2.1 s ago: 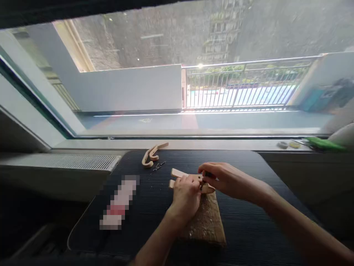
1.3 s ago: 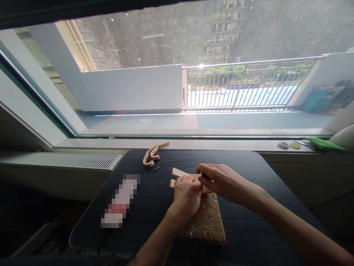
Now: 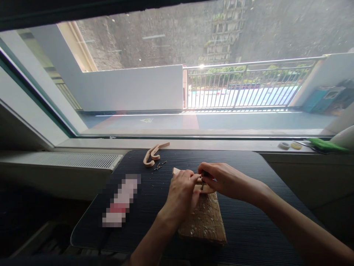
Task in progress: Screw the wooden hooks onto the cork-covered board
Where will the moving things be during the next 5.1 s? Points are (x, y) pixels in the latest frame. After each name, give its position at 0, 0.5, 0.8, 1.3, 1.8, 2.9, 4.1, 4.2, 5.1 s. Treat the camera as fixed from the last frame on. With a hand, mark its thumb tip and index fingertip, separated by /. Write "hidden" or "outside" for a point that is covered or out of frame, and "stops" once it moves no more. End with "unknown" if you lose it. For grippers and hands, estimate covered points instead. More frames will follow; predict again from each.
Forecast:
left hand: (196, 190)/(201, 178) (178, 183)/(170, 174) (182, 189)/(176, 178) (185, 191)/(183, 181) stops

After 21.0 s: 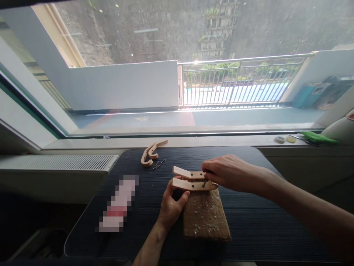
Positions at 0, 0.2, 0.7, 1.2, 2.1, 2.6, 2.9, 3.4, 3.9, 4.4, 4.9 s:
cork-covered board with wooden hooks: (204, 206) (205, 208) (203, 210) (206, 197) (204, 192) (205, 227) (207, 237) (207, 240) (207, 237) (202, 236) (203, 236)
black-handled screwdriver: (207, 177) (207, 175) (233, 173) (204, 164) (227, 186) outside outside outside outside outside outside
left hand: (188, 192)/(181, 177) (188, 193)/(183, 180) (189, 197)/(187, 183) (177, 191)/(176, 184) (187, 195)/(174, 177) (188, 233)/(182, 213) (191, 240)/(182, 220) (193, 244)/(182, 222) (194, 243)/(182, 220) (191, 245)/(177, 223) (193, 247)/(180, 220)
right hand: (207, 174)/(210, 176) (205, 169)/(207, 171) (231, 170)/(230, 171) (209, 158)/(207, 160) (236, 192)/(232, 184) outside/(244, 260) outside outside outside outside outside

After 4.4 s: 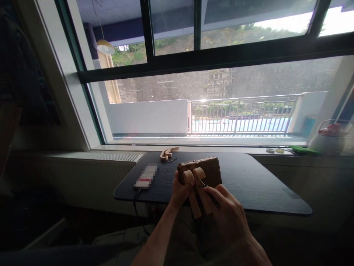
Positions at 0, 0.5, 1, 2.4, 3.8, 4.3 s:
black-handled screwdriver: (209, 191) (213, 191) stops
right hand: (208, 196)/(204, 191) (211, 193)/(211, 189) (215, 195)/(213, 188) (219, 194)/(214, 187) (217, 195)/(215, 189) (217, 198)/(215, 187)

